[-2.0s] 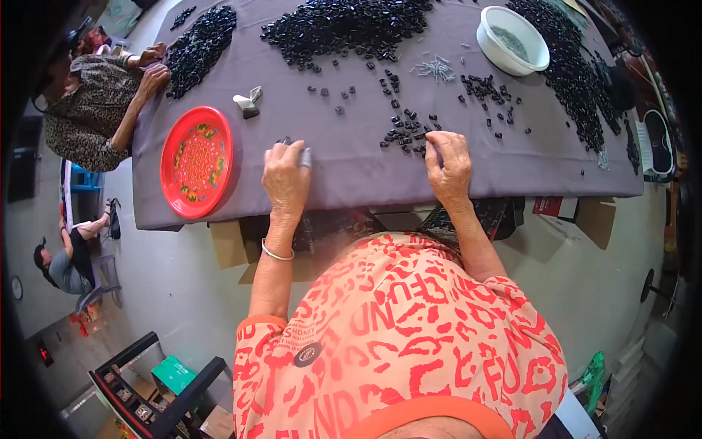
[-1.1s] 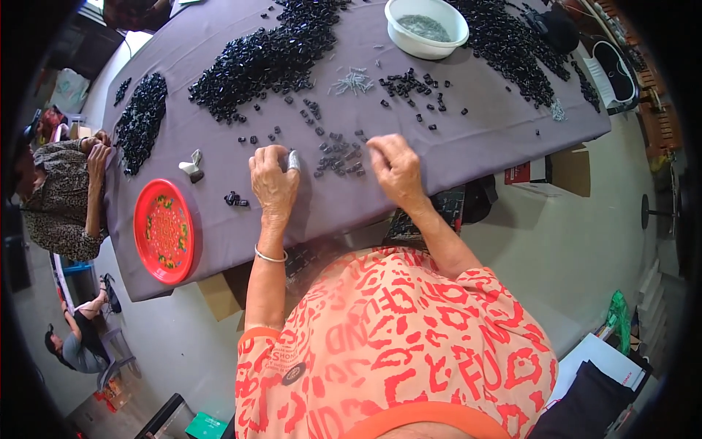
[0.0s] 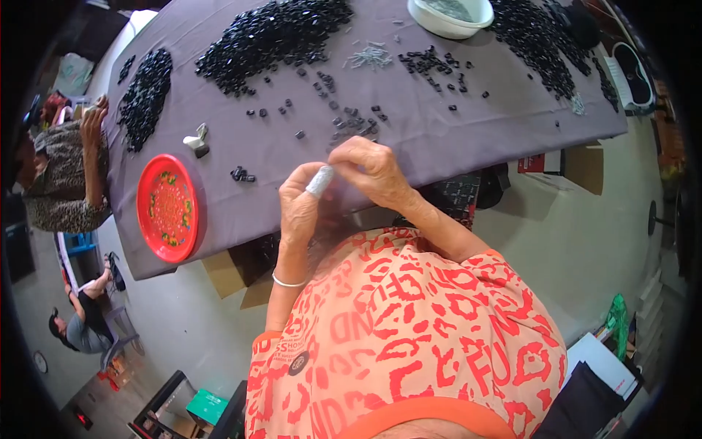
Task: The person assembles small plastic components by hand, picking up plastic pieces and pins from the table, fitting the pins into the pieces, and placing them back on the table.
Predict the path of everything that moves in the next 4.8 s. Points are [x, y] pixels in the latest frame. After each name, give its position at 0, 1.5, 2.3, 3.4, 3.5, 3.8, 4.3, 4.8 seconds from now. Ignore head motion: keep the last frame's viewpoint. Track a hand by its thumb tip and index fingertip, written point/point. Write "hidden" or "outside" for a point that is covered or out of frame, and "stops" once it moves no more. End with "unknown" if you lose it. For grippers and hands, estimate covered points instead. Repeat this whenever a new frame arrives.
small black plastic piece: hidden hidden [322, 166] [320, 175] [319, 173] [303, 170] [307, 170] [310, 170]
small black plastic piece: [299, 134] [299, 134] [299, 134] [299, 134] [299, 134] [299, 134] [312, 140] [323, 154]
left hand: [326, 173]/[328, 169] [320, 172]/[315, 170] [312, 175]/[313, 165] [312, 181]/[314, 174] [310, 181]/[311, 173] [292, 179]/[295, 172] [294, 180]/[297, 172] [299, 179]/[302, 172]
right hand: [338, 165]/[335, 161] [378, 76]/[381, 72] [335, 163]/[335, 160] [330, 173]/[327, 166] [330, 172]/[325, 164] [316, 135]/[308, 127] [318, 145]/[311, 135] [331, 157]/[322, 151]

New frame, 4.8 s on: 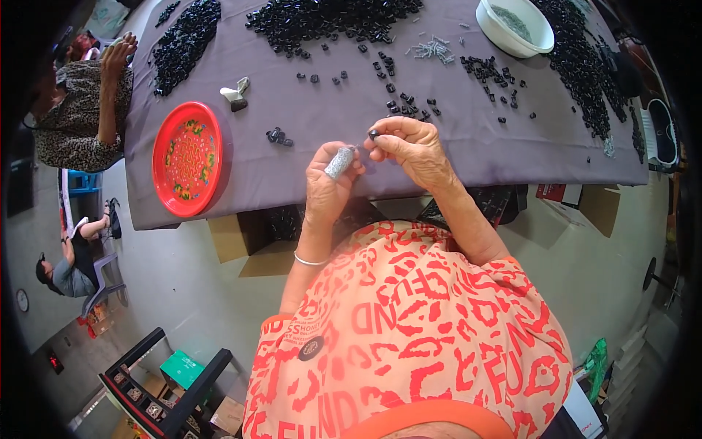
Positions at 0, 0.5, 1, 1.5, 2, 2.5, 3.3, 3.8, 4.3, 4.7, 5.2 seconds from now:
small black plastic piece: [373, 134] [375, 136] [372, 144] [364, 151] [366, 150] hidden hidden hidden hidden hidden hidden
left hand: [340, 153]/[344, 147] [341, 156]/[343, 147] [347, 155]/[348, 148] [353, 157]/[354, 150] [359, 157]/[361, 152] [364, 165]/[364, 154] [377, 149]/[373, 154] [370, 158]/[372, 154] [371, 163]/[372, 163] [368, 162]/[373, 149] [369, 155]/[374, 149]
right hand: [380, 139]/[371, 131] [375, 141]/[372, 129] [379, 148]/[375, 138] [374, 152]/[371, 143] [375, 151]/[373, 145] [381, 155]/[373, 146] [387, 156]/[378, 135] [353, 178]/[345, 144] [355, 171]/[347, 141] [347, 174]/[343, 142] [348, 178]/[344, 136]

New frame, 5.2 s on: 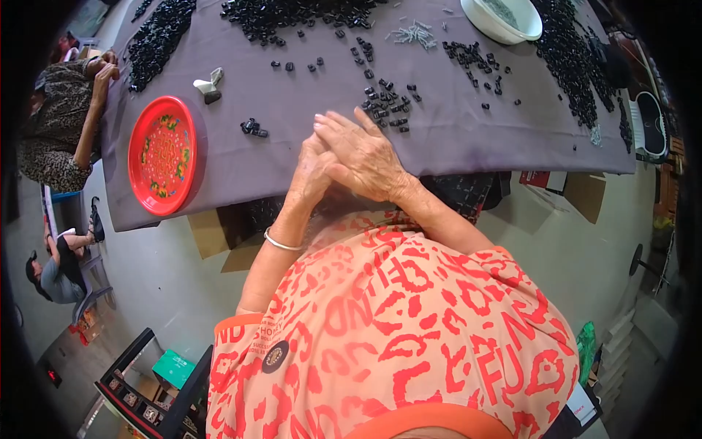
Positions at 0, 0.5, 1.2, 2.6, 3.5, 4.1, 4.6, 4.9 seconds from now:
left hand: [347, 143]/[352, 137] [357, 154]/[356, 145] [271, 122]/[261, 120] [244, 187]/[235, 183] [327, 129]/[323, 111] [305, 131]/[304, 115] [323, 106]/[326, 93] [330, 109]/[329, 103]
right hand: [325, 167]/[320, 124] [369, 135]/[367, 118] [397, 94]/[395, 80] [400, 94]/[398, 84] [404, 61]/[404, 58] [411, 66]/[412, 62] [418, 71]/[416, 61] [419, 69]/[419, 61]

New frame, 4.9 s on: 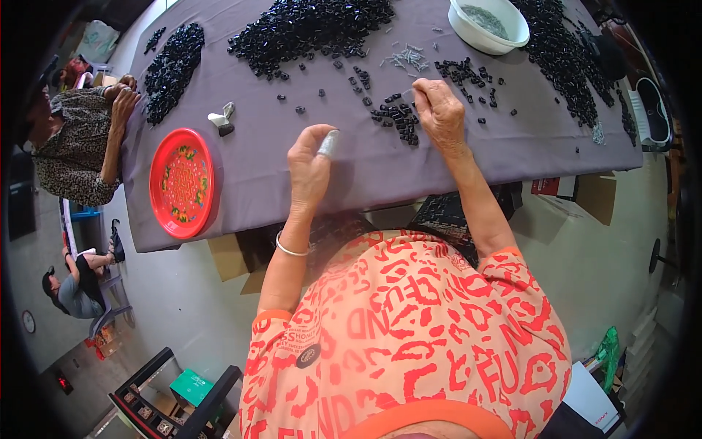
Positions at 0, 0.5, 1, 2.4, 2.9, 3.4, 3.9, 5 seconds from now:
small black plastic piece: [341, 141] [346, 148] [349, 150] [326, 151] [329, 154] [344, 156] [344, 158] [352, 168]
small black plastic piece: [299, 110] [299, 110] [299, 110] [299, 110] [329, 117] [355, 147] [361, 151] [357, 166]
thin metal pin: [408, 90] [354, 143] [352, 149] hidden hidden hidden hidden hidden
left hand: [334, 138]/[332, 131] [337, 153]/[339, 144] [344, 157]/[347, 151] [321, 158]/[323, 152] [322, 162]/[322, 154] [334, 163]/[336, 156] [335, 167]/[339, 160] [345, 175]/[346, 167]
right hand: [415, 90]/[413, 83] [361, 144]/[358, 138] [357, 152]/[357, 147] [333, 124]/[327, 113] [331, 121]/[328, 113] [366, 147]/[358, 139] [364, 155]/[356, 143] [365, 168]/[360, 159]

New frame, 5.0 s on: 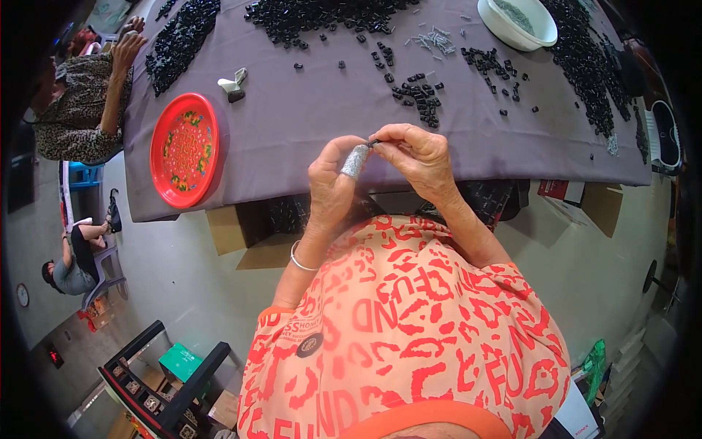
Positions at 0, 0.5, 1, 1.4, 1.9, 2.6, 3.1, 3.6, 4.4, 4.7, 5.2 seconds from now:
small black plastic piece: [374, 143] [371, 145] [370, 147] [369, 149] [372, 146] hidden hidden hidden hidden hidden [290, 117]
left hand: [360, 152]/[361, 143] [358, 155]/[360, 145] [356, 159]/[357, 147] [358, 159]/[359, 148] [362, 155]/[363, 145] [363, 152]/[365, 143] [363, 146]/[358, 142] [363, 144]/[361, 144] [358, 152]/[362, 147] [365, 149]/[369, 145] [300, 112]/[293, 102]
right hand: [381, 146]/[377, 136] [380, 148]/[377, 140] [380, 149]/[377, 142] [379, 152]/[376, 143] [379, 150]/[377, 139] [379, 143]/[375, 136] [381, 145]/[377, 126] [374, 152]/[371, 133] [335, 160]/[332, 131] [421, 96]/[423, 87] [426, 77]/[430, 74]

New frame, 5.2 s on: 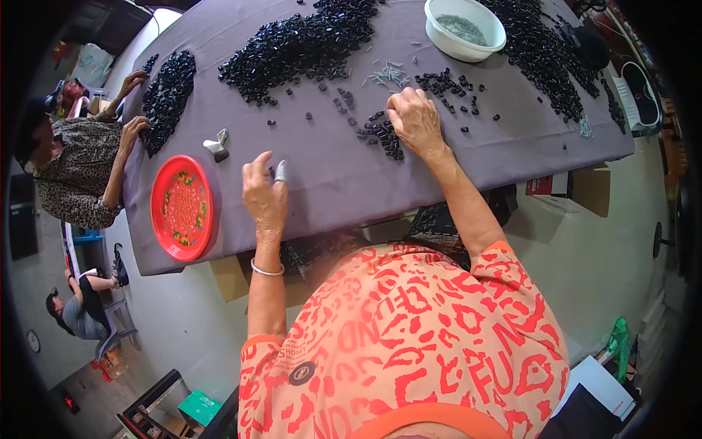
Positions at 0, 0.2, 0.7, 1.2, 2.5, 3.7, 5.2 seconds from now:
thin metal pin: hidden hidden hidden [395, 116] [343, 177] hidden [341, 180]
left hand: [280, 165]/[272, 155] [322, 147]/[317, 135] [336, 142]/[334, 134] [331, 147]/[324, 135] [336, 186]/[336, 178] stops
right hand: [389, 110]/[392, 107] [390, 115]/[393, 113] [395, 119]/[396, 117] [398, 117]/[399, 114] [352, 174]/[350, 170] [345, 183]/[344, 180] [348, 178]/[345, 174]

